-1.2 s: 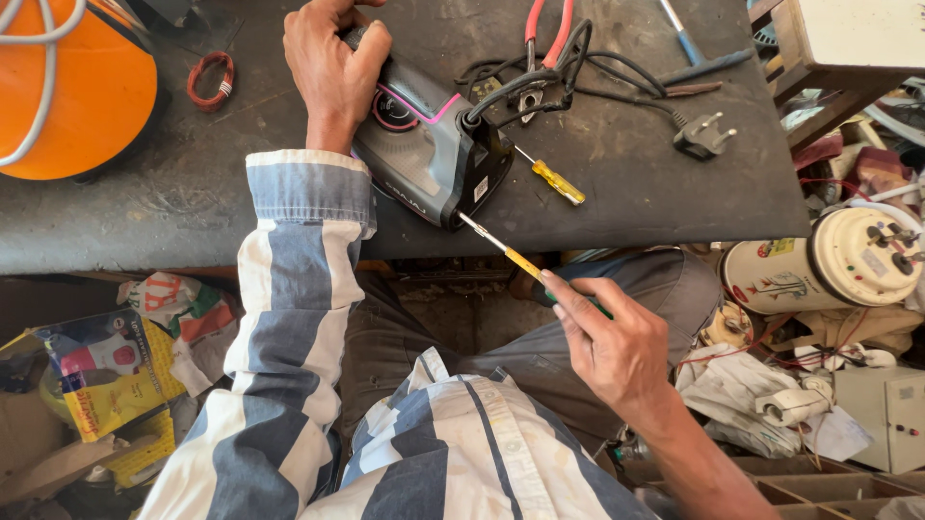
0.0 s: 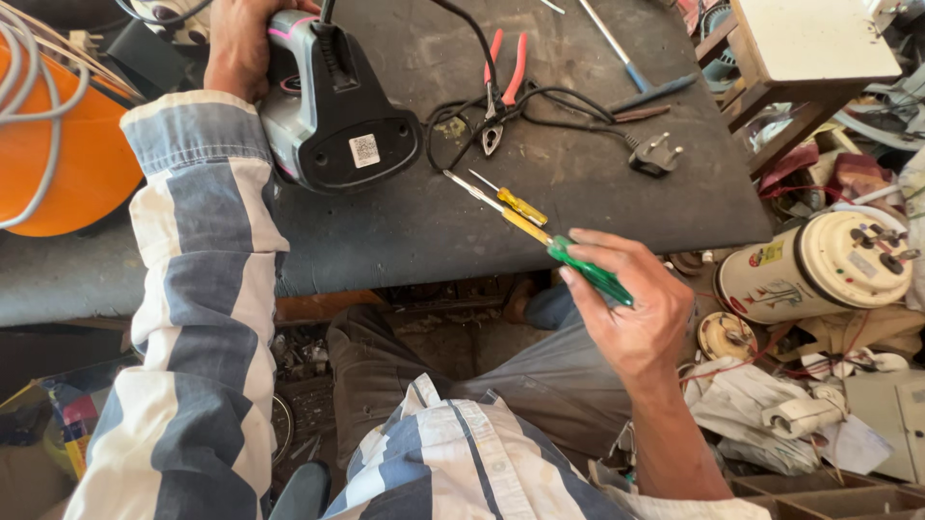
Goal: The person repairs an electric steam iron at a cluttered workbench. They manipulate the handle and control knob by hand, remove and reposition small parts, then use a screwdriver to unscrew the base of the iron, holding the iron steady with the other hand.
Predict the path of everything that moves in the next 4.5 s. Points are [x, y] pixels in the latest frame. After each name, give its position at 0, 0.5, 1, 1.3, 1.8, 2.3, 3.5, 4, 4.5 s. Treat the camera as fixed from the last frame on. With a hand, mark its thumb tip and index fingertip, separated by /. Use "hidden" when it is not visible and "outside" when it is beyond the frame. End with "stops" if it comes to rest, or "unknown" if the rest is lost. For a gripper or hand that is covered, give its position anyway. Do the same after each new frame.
grey and black steam iron: [335, 108] [346, 133] [356, 155] [361, 168] [358, 181] [359, 179] [357, 179] [358, 177] [336, 168]
green-handled screwdriver: [542, 237] [482, 192] [471, 196] [483, 234] [481, 245] [435, 221] [435, 225] [444, 234] [528, 213]
right hand: [566, 268]/[576, 247] [523, 224]/[529, 198] [531, 234]/[525, 214] [534, 279]/[523, 242] [540, 292]/[527, 259] [530, 288]/[509, 251] [533, 280]/[512, 250] [527, 271]/[507, 247] [576, 261]/[573, 226]

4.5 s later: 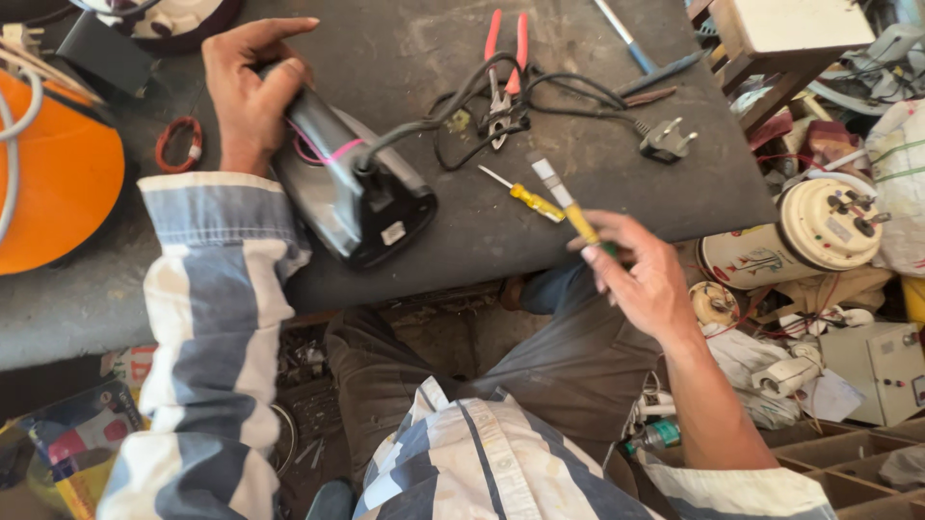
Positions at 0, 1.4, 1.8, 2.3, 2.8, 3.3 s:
grey and black steam iron: [351, 181] [313, 112] [331, 147] stops
green-handled screwdriver: [582, 227] [618, 171] stops
black power cord with plug: [556, 91] [528, 63] [509, 83] [494, 91] [485, 97] [522, 95]
left hand: [296, 62]/[318, 16] [408, 93]/[377, 118] [317, 20]/[322, 57] outside [305, 27]/outside [348, 104]/[319, 64]
right hand: [587, 252]/[581, 216] [604, 29]/outside [581, 59]/[585, 8] [606, 61]/[611, 2] [530, 119]/[517, 98] [575, 183]/[583, 138]

